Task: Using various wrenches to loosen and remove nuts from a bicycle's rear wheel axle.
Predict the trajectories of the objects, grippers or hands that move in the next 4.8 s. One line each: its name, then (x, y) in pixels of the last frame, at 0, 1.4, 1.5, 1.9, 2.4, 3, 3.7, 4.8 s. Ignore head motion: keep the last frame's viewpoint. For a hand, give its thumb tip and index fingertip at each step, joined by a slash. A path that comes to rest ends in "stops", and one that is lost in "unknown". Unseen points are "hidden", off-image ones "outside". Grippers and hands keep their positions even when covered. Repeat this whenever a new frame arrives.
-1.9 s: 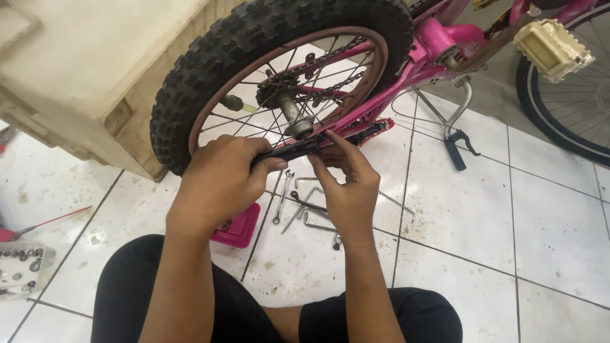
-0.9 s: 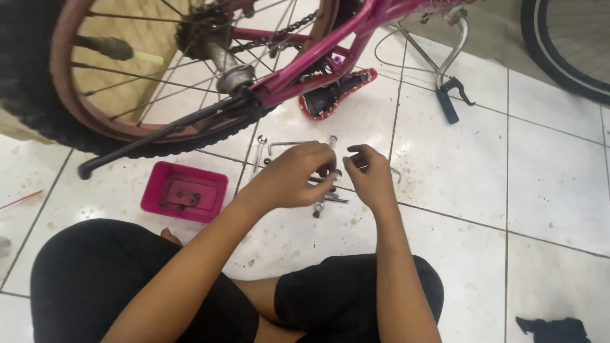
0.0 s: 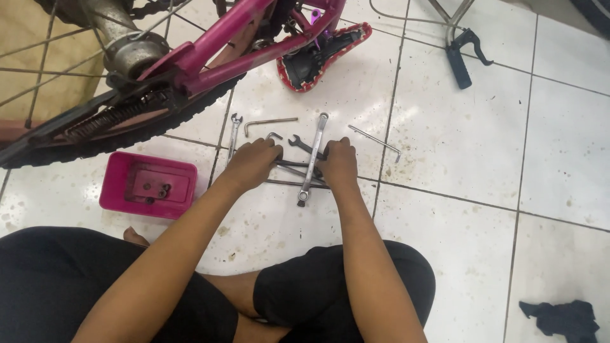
silver double-ended ring wrench: (314, 157) (329, 141) (327, 141) (336, 137) (304, 156) (277, 151) (238, 142) (199, 125)
left hand: (271, 164)/(279, 152) (278, 146)/(278, 131) (287, 142)/(286, 127) (298, 162)/(309, 157) (277, 163)/(282, 157) (195, 210)/(187, 194) (122, 110)/(121, 69) (118, 109)/(121, 66)
right hand: (322, 165)/(328, 156) (325, 142)/(328, 139) (327, 138)/(323, 134) (331, 136)/(333, 131) (338, 138)/(356, 111) (271, 183)/(258, 180) (246, 155)/(231, 150) (195, 131)/(179, 124)

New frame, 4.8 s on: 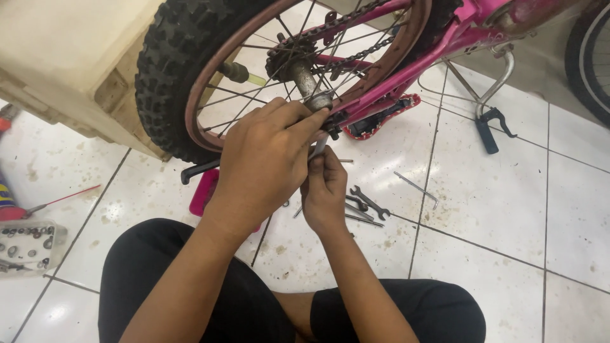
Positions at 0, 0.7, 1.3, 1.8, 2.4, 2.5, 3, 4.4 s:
silver double-ended ring wrench: (317, 152) (364, 181) (378, 189) (356, 180) (366, 145) (367, 143) (381, 135) (406, 163)
left hand: (311, 134)/(322, 108) (328, 215)/(324, 210) (328, 184)/(337, 180) (350, 190)/(368, 155) (320, 135)/(321, 99) (321, 143)/(317, 99) (316, 132)/(309, 111) (371, 207)/(352, 198)
right hand: (316, 156)/(301, 149) (388, 166)/(368, 166) (403, 167)/(425, 141) (366, 190)/(358, 185) (369, 152)/(367, 144) (370, 150)/(368, 140) (372, 138)/(370, 129) (406, 167)/(397, 168)

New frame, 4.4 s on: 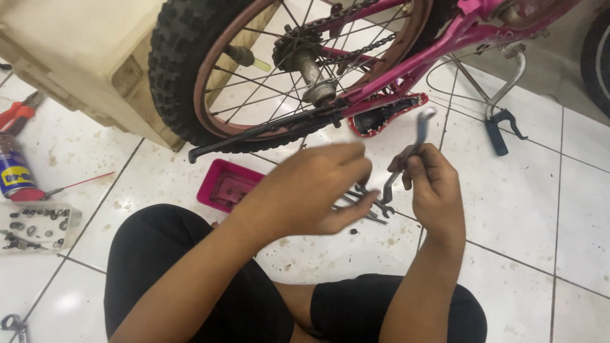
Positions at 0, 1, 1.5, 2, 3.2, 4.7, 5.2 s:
silver double-ended ring wrench: (410, 154) (372, 168) (374, 176) (352, 174) (348, 176) (332, 201) (332, 201)
black open-end wrench: hidden hidden hidden (61, 151) hidden (329, 167) (347, 147)
left hand: (371, 194)/(353, 185) (304, 195)/(296, 198) (57, 142)/(65, 142) (55, 164)/(60, 154) (132, 174)/(128, 167) (292, 148)/(293, 148) (325, 167)/(326, 155)
right hand: (409, 158)/(401, 160) (400, 146)/(396, 141) (372, 145)/(360, 146) (343, 151)/(332, 156) (341, 172)/(334, 177) (329, 185)/(326, 159) (349, 148)/(342, 140)

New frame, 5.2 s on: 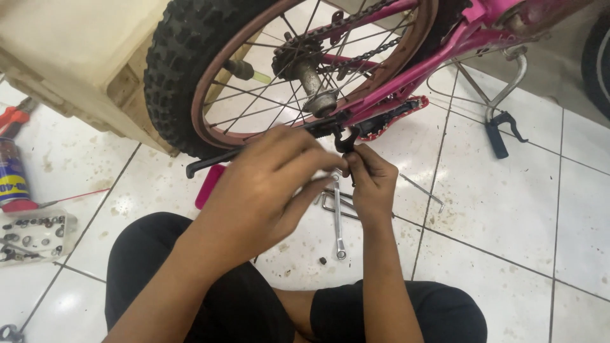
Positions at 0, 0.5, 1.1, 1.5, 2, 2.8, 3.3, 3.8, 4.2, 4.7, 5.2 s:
black open-end wrench: (348, 154) (348, 131) (356, 129) (335, 134) (340, 139) (352, 150) (337, 133) (368, 159) (390, 178) (380, 200) (381, 192)
left hand: (330, 181)/(332, 169) (298, 144)/(319, 99) (299, 141)/(316, 103) (301, 141)/(316, 106) (306, 140)/(318, 107) (318, 135)/(324, 99) (317, 134)/(323, 101) (315, 139)/(322, 102) (354, 216)/(351, 219) (324, 195)/(330, 181) (338, 213)/(338, 198)
right hand: (350, 156)/(343, 148) (343, 136)/(342, 126) (351, 133)/(352, 124) (330, 135)/(326, 130) (303, 151)/(297, 146) (354, 153)/(338, 154) (331, 136)/(317, 144) (309, 143)/(291, 146) (366, 166)/(354, 181) (358, 211)/(354, 209) (361, 204)/(360, 202)

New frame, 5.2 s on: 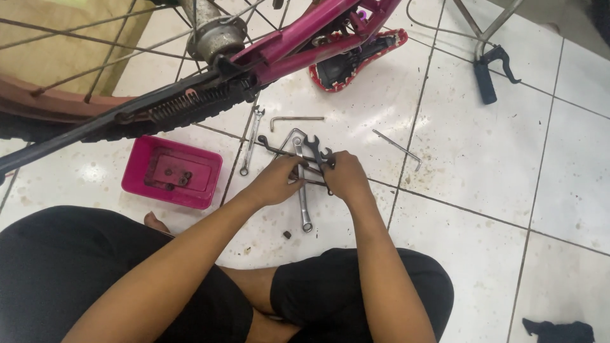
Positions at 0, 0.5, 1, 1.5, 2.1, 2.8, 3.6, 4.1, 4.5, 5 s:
silver double-ended ring wrench: (303, 191) (302, 155) (330, 169) (323, 169) (281, 155) (192, 126) (169, 124) (173, 136) (228, 129) (196, 118)
left hand: (303, 179)/(304, 162) (302, 159)/(304, 146) (312, 153)/(317, 140) (325, 166)/(332, 174) (226, 112)/(228, 92) (196, 92)/(197, 47) (199, 105)/(199, 54) (202, 97)/(197, 55) (210, 81)/(203, 41) (211, 88)/(204, 38)
right hand: (331, 168)/(331, 164) (306, 189)/(311, 170) (347, 176)/(341, 163) (333, 144)/(322, 143) (311, 147)/(296, 134) (279, 109)/(269, 97) (261, 105)/(248, 108) (274, 127)/(259, 127) (308, 119)/(298, 115) (284, 109)/(279, 98)

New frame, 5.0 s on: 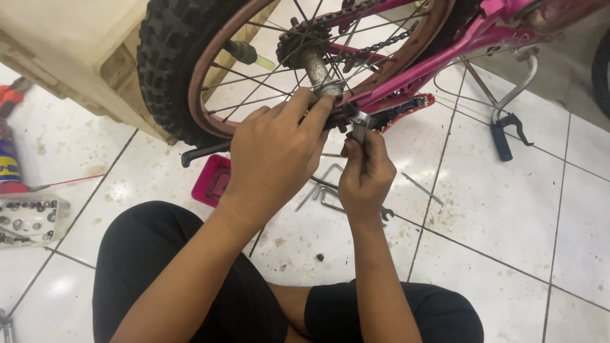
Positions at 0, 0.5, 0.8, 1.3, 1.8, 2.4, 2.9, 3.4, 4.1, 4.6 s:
silver double-ended ring wrench: (358, 141) (350, 156) (357, 156) (390, 137) (362, 132) (334, 140) (332, 149) (365, 151) (367, 135) (340, 140)
left hand: (315, 123)/(322, 90) (335, 110)/(312, 111) (342, 106)/(317, 104) (332, 108)/(322, 96) (338, 106)/(319, 101) (339, 109)/(313, 108) (344, 114)/(314, 114) (344, 109)/(325, 103) (337, 111)/(322, 106) (341, 113)/(318, 112)
right hand: (353, 143)/(352, 134) (347, 160)/(341, 152) (349, 151)/(348, 140) (355, 140)/(352, 123) (348, 138)/(345, 127) (334, 139)/(323, 150) (330, 154)/(315, 157) (345, 146)/(355, 134) (346, 135)/(344, 119) (337, 140)/(334, 138)

